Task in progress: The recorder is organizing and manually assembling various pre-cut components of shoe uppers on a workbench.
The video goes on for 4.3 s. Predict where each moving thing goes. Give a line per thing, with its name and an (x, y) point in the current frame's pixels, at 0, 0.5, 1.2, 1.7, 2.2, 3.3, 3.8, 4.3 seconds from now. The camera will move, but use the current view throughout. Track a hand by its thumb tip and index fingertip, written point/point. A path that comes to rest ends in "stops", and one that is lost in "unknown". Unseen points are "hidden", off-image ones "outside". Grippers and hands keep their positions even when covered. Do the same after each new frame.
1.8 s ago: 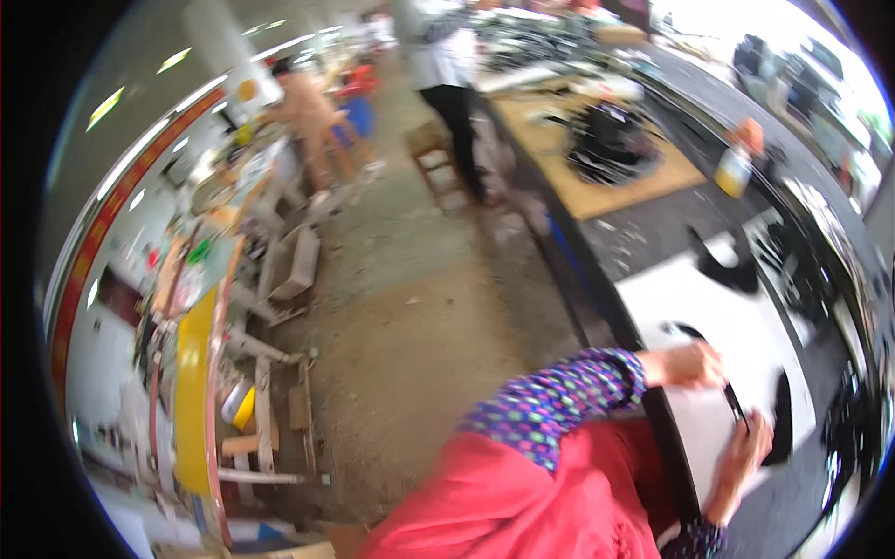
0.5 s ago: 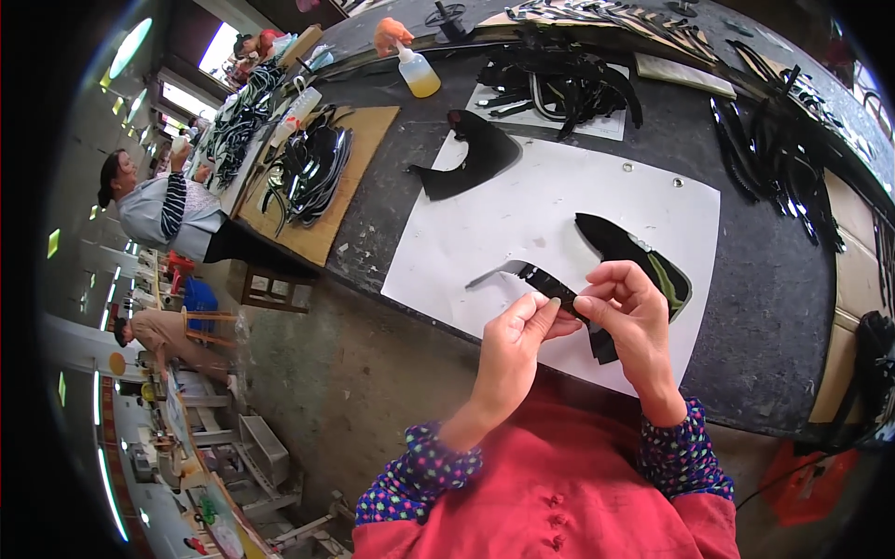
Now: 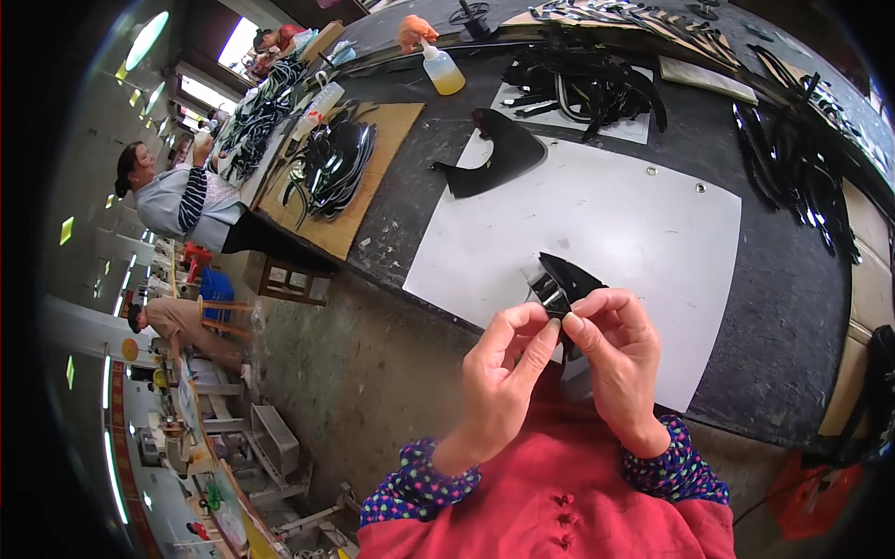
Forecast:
black shoe upper with attached strip: (571, 310) (553, 345) (551, 343) (567, 345) (572, 341) (579, 352) stops
left hand: (549, 329)/(545, 312) (534, 345)/(528, 331) (549, 351)/(551, 336) (564, 362)/(563, 344) (563, 364)/(565, 345) (568, 372)/(568, 352) stops
right hand: (572, 317)/(581, 302) (558, 326)/(557, 303) (576, 357)/(578, 336) (618, 342)/(627, 335) (595, 356)/(608, 341) (601, 361)/(614, 350) stops

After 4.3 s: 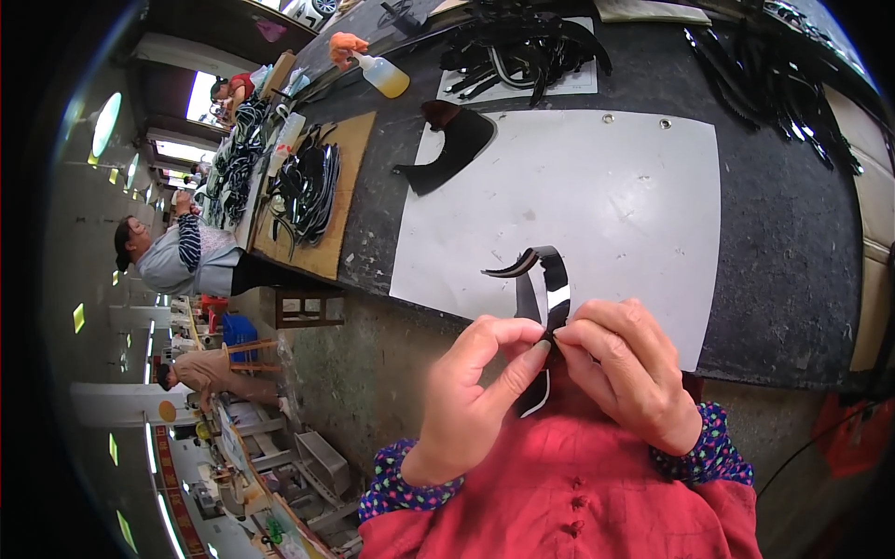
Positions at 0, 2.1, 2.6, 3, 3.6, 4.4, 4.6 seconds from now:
black shoe upper with attached strip: (538, 333) (622, 239) (624, 226) (627, 204) (660, 215) (260, 175) (200, 161)
left hand: (538, 352)/(536, 332) (536, 298)/(523, 279) (497, 261)/(500, 246) (504, 274)/(508, 260) (542, 285)/(548, 274) (285, 165)/(264, 142) (228, 146)/(178, 144)
right hand: (573, 336)/(575, 326) (609, 227)/(615, 213) (528, 200)/(508, 156) (532, 163)/(510, 131) (555, 171)/(547, 135) (466, 224)/(457, 163) (575, 225)/(564, 185)

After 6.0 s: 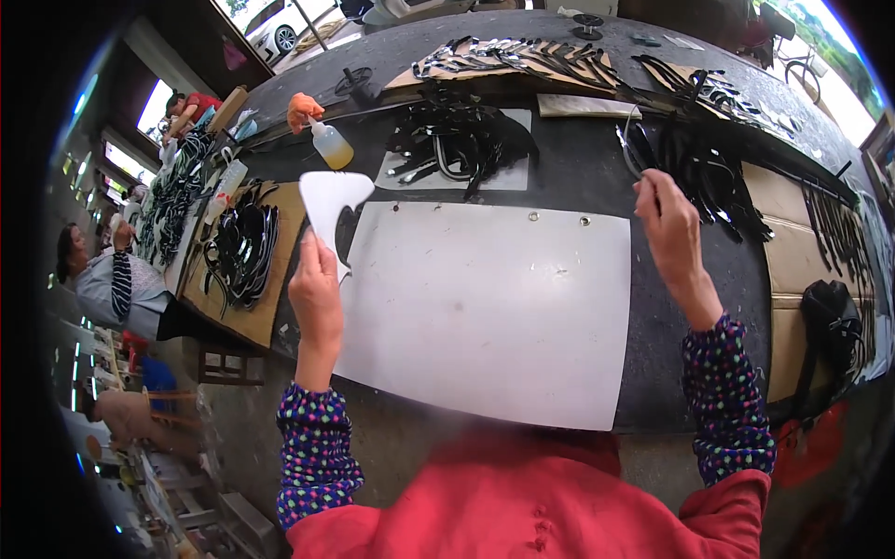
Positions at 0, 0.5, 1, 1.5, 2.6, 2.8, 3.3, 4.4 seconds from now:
curved black shoe panel with white backing: (330, 207) (644, 365) (648, 359) (631, 342) (618, 331) (613, 334) (608, 332) (615, 324)
curved black strip: (633, 157) (465, 336) (471, 336) (477, 303) (454, 288) stops
left hand: (324, 244)/(312, 229) (589, 432)/(609, 402) (524, 367)/(537, 347) (482, 335)/(495, 307) (491, 331)/(511, 316) (491, 332)/(512, 319) (493, 332)/(510, 320) (506, 337)/(517, 313)
right hand: (643, 187)/(643, 177) (651, 311)/(593, 308) (666, 304)/(679, 290) (608, 346)/(607, 330) (558, 344)/(560, 338) (554, 341)/(556, 339) stops

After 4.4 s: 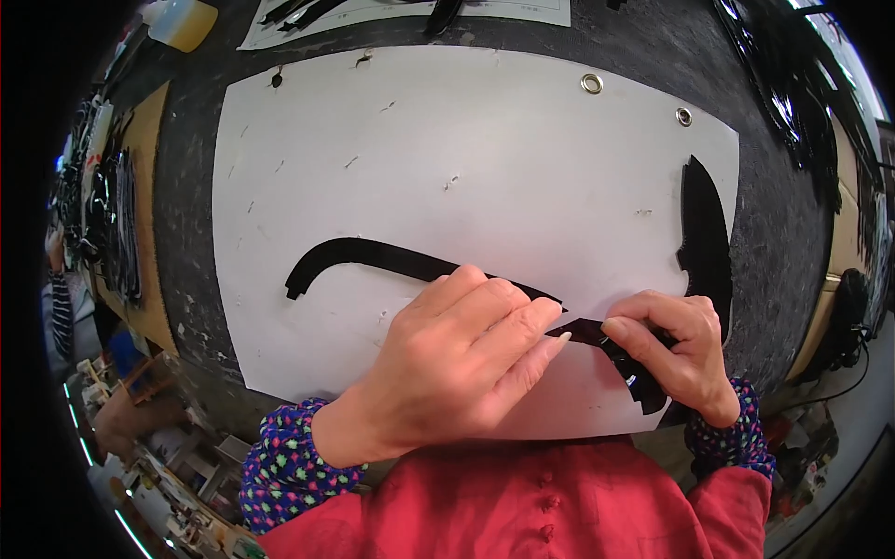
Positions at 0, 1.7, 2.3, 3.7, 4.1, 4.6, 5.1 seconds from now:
curved black shoe panel with white backing: (699, 314) (701, 316) (702, 315) (700, 305) (698, 301) (701, 287) (700, 283)
curved black strip: (420, 264) (420, 263) (420, 263) (412, 282) (414, 290) stops
left hand: (527, 333)/(555, 302) (530, 345)/(548, 325) (452, 333)/(460, 327) (498, 337)/(511, 329) (493, 329)/(509, 322) stops
right hand: (608, 326)/(610, 324) (602, 335)/(604, 328) (602, 335)/(604, 329) (599, 326)/(601, 327) (607, 320)/(607, 318) (604, 303)/(608, 305) (605, 302)/(606, 306)

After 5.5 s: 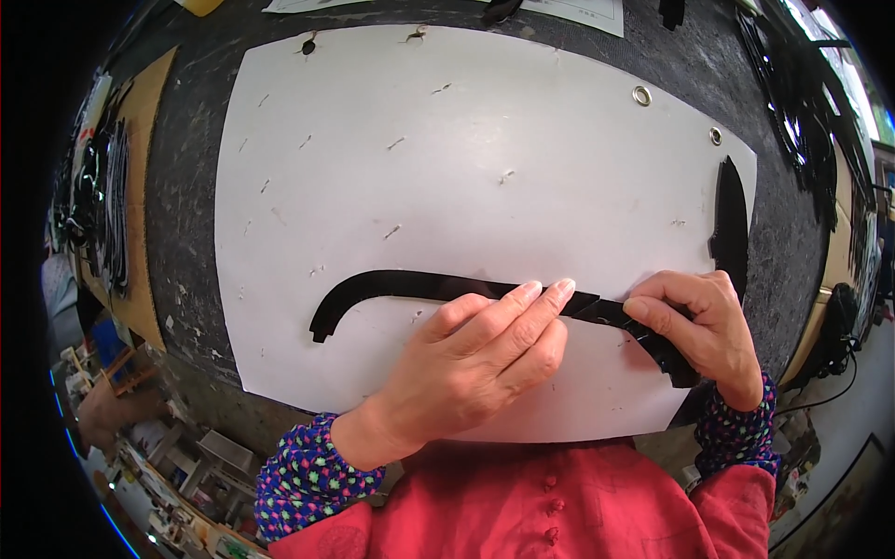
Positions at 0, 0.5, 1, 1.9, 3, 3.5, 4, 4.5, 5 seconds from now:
curved black shoe panel with white backing: (720, 291) (721, 289) (724, 291) (732, 250) (707, 264) hidden hidden hidden hidden
curved black strip: (445, 288) (446, 288) (450, 289) (436, 279) (442, 247) (197, 303) hidden hidden hidden
right hand: (633, 305)/(631, 308) (631, 304)/(628, 310) (629, 301)/(627, 308) (663, 278)/(664, 253) (711, 231)/(748, 209) (752, 352)/(757, 322) (700, 342)/(701, 331) (692, 340)/(693, 329) (789, 351)/(790, 340)

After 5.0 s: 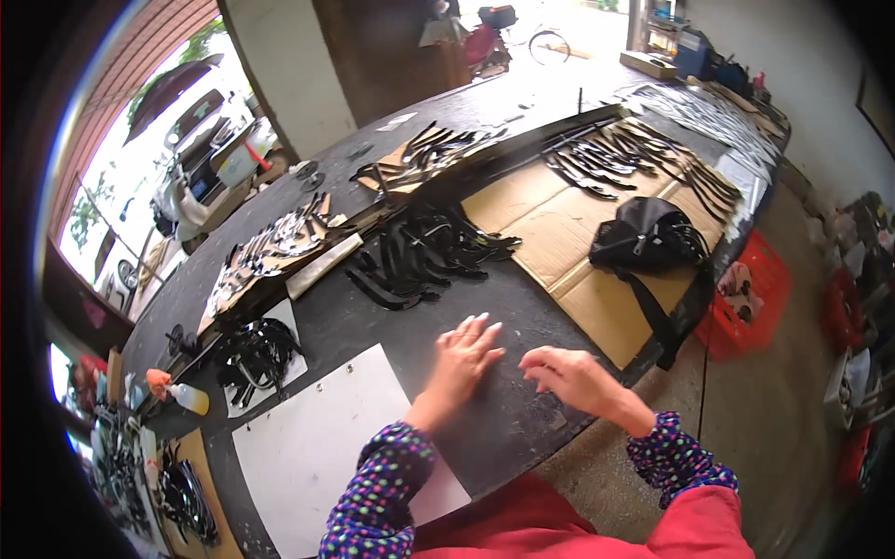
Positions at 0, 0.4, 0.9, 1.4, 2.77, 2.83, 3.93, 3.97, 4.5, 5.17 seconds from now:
pile of glossy black strips: (427, 254) (427, 254) (421, 253) (422, 254) (374, 316) (359, 351) (289, 493) (289, 493) (295, 491) hidden
small bunch of black strips: hidden hidden hidden hidden hidden (389, 286) (364, 274) (362, 275) (307, 458) hidden
left hand: (499, 354)/(496, 325) (440, 316)/(427, 303) (450, 299)/(434, 276) (427, 282)/(406, 267) (358, 334)/(350, 316) (335, 364)/(331, 342) (404, 303)/(395, 278) (396, 305)/(391, 283) (281, 518)/(274, 473) (566, 268)/(559, 252)
right hand: (531, 371)/(525, 365) (515, 307)/(512, 295) (485, 274)/(470, 250) (485, 285)/(448, 247) (386, 362)/(362, 330) (364, 396)/(340, 363) (422, 290)/(415, 278) (415, 297)/(410, 284) (334, 495)/(330, 472) (661, 267)/(667, 237)

